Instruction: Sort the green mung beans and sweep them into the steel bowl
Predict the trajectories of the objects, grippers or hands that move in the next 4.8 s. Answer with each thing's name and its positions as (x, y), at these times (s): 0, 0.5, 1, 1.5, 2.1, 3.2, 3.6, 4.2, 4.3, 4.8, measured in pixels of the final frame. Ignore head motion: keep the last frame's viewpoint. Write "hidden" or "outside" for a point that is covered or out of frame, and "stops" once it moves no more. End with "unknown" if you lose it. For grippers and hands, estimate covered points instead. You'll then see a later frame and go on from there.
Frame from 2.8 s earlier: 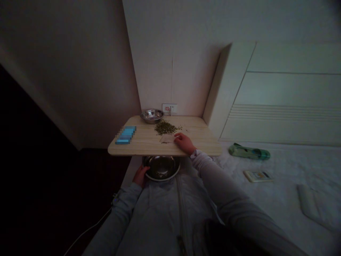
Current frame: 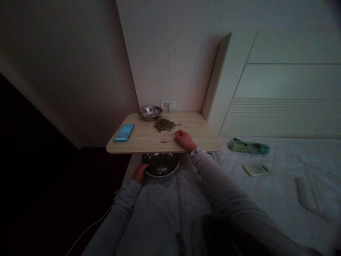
translucent plastic scraper: (168, 137) (168, 137) (168, 137) (170, 135) (166, 144) (169, 138) (169, 138) (169, 139) stops

